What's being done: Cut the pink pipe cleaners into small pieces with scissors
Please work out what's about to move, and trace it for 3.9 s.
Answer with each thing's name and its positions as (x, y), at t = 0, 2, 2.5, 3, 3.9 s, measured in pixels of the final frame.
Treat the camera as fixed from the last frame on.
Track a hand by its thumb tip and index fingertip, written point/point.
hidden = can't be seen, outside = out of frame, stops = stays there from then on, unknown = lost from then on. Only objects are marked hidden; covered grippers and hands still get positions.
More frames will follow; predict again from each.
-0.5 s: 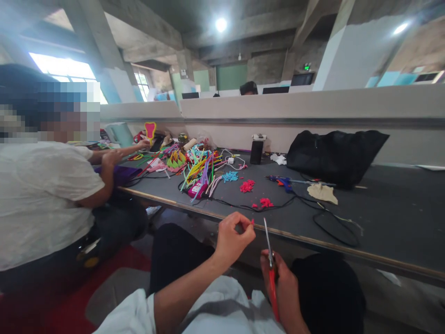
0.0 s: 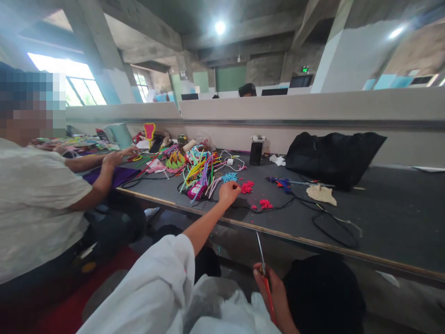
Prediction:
red-handled scissors: (264, 272) (285, 269) (284, 266) (289, 265) (277, 265)
left hand: (238, 188)/(238, 189) (268, 237)/(264, 230) (271, 253)/(268, 247) (271, 260)/(273, 259) (260, 262)/(264, 264)
right hand: (255, 270)/(254, 269) (269, 266)/(267, 260) (269, 261)/(271, 278) (273, 262)/(269, 261) (268, 260)/(264, 262)

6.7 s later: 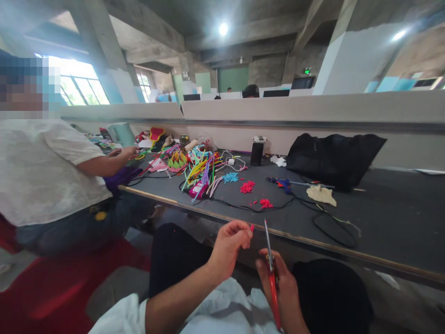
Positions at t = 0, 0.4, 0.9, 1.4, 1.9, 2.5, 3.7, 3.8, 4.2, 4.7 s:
red-handled scissors: (271, 265) (265, 269) (264, 272) (278, 268) (279, 265) (266, 266) (263, 274) (263, 274) (263, 271) (282, 261)
small pink pipe cleaner piece: (252, 228) (255, 227) (254, 229) (257, 253) (255, 241) (252, 227) (253, 232) (253, 232) (253, 230) (261, 256)
left hand: (252, 236)/(250, 236) (256, 234)/(254, 235) (256, 237)/(255, 238) (253, 259)/(255, 258) (255, 262)/(258, 264) (252, 233)/(252, 236) (256, 238)/(254, 240) (256, 238)/(254, 240) (255, 235)/(253, 238) (258, 260)/(259, 261)
right hand: (259, 261)/(260, 256) (254, 264)/(256, 259) (256, 267)/(256, 264) (264, 261)/(260, 257) (265, 259)/(262, 263) (255, 261)/(257, 257) (255, 268)/(254, 267) (255, 268)/(254, 267) (257, 267)/(254, 268) (266, 258)/(261, 255)

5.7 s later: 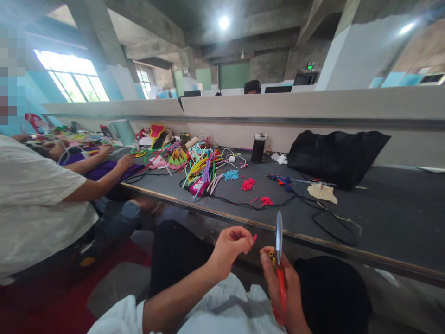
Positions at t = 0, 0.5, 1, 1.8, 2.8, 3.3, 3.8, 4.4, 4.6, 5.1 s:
red-handled scissors: (278, 262) (261, 268) (262, 268) (264, 272) (252, 279) (251, 278) (251, 278) (267, 263) stops
small pink pipe cleaner piece: (254, 238) (252, 226) (253, 227) (258, 229) (245, 188) hidden hidden hidden hidden hidden
left hand: (252, 244)/(252, 245) (254, 231)/(251, 235) (255, 232)/(252, 237) (261, 235)/(257, 239) (244, 190)/(245, 191) (257, 196)/(258, 196) (265, 199)/(261, 198) (253, 221)/(251, 223) (255, 226)/(252, 227) (258, 229)/(255, 229)
right hand: (264, 255)/(261, 256) (253, 264)/(254, 259) (253, 263)/(254, 261) (253, 267)/(252, 265) (247, 276)/(247, 284) unknown

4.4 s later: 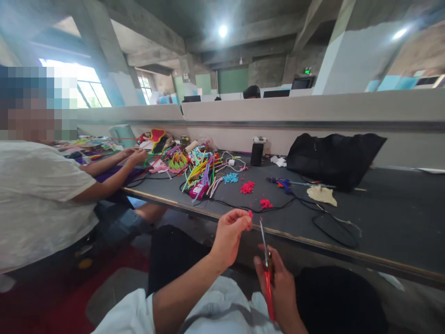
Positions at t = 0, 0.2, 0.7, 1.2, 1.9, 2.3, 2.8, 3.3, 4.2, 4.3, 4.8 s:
red-handled scissors: (267, 262) (264, 259) (266, 261) (274, 265) (278, 264) (273, 265) (261, 270) (263, 271) (273, 273) (273, 273) (278, 267)
small pink pipe cleaner piece: (250, 214) (251, 217) (254, 220) (254, 229) (254, 239) (254, 245) (250, 228) (250, 228) hidden hidden hidden
left hand: (252, 219)/(250, 221) (253, 224)/(251, 225) (257, 227)/(254, 227) (256, 238)/(255, 238) (254, 264)/(256, 266) (254, 250)/(254, 253) (251, 235)/(250, 237) (253, 235)/(251, 235) (255, 272)/(253, 271) (255, 273)/(253, 272) (255, 266)/(257, 268)
right hand: (256, 260)/(261, 248) (254, 258)/(259, 246) (256, 259)/(260, 251) (261, 259)/(260, 256) (263, 260)/(260, 263) (261, 260)/(258, 256) (249, 268)/(253, 262) (253, 267)/(256, 264) (260, 267)/(257, 271) (260, 267)/(257, 271) (263, 261)/(260, 268)

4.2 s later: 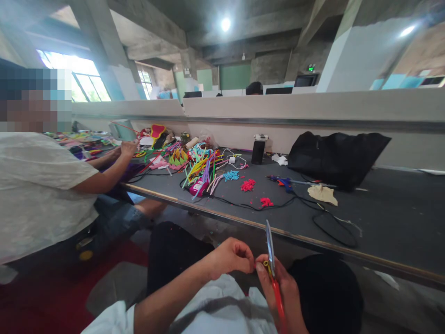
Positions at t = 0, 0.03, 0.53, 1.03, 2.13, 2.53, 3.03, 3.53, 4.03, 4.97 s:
red-handled scissors: (273, 272) (272, 272) (277, 266) hidden (262, 266) (262, 265) (263, 267) (266, 266) (262, 266) (274, 267)
small pink pipe cleaner piece: hidden hidden hidden (258, 253) (253, 224) (251, 224) (251, 226) (250, 223) (251, 225) hidden
left hand: (254, 271)/(252, 270) (254, 271)/(252, 270) (254, 264)/(256, 266) (254, 258)/(255, 261) (254, 231)/(252, 232) (254, 231)/(251, 233) (254, 232)/(252, 234) (252, 229)/(249, 230) (253, 232)/(252, 233) (254, 271)/(253, 270)

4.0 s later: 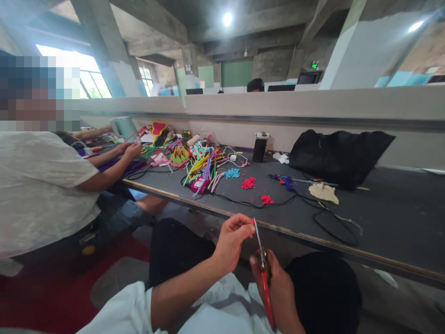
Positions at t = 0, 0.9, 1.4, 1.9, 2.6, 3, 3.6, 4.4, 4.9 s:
red-handled scissors: (263, 262) (275, 263) (272, 257) (277, 256) (261, 281) (261, 279) (262, 284) (265, 287) (264, 281)
small pink pipe cleaner piece: (253, 222) hidden hidden (254, 243) (245, 232) (248, 234) (249, 234) (248, 236) (249, 227)
left hand: (255, 228)/(253, 229) (255, 266)/(254, 266) (249, 262)/(252, 265) (248, 246)/(248, 250) (247, 240)/(243, 242) (251, 243)/(246, 246) (250, 244)/(246, 246) (249, 246)/(245, 249) (245, 230)/(245, 232)
right hand: (253, 258)/(255, 258) (260, 255)/(257, 261) (260, 250)/(254, 258) (262, 253)/(257, 249) (244, 280)/(246, 269) (246, 276)/(246, 273) (243, 283)/(245, 282) (246, 284)/(246, 282) unknown

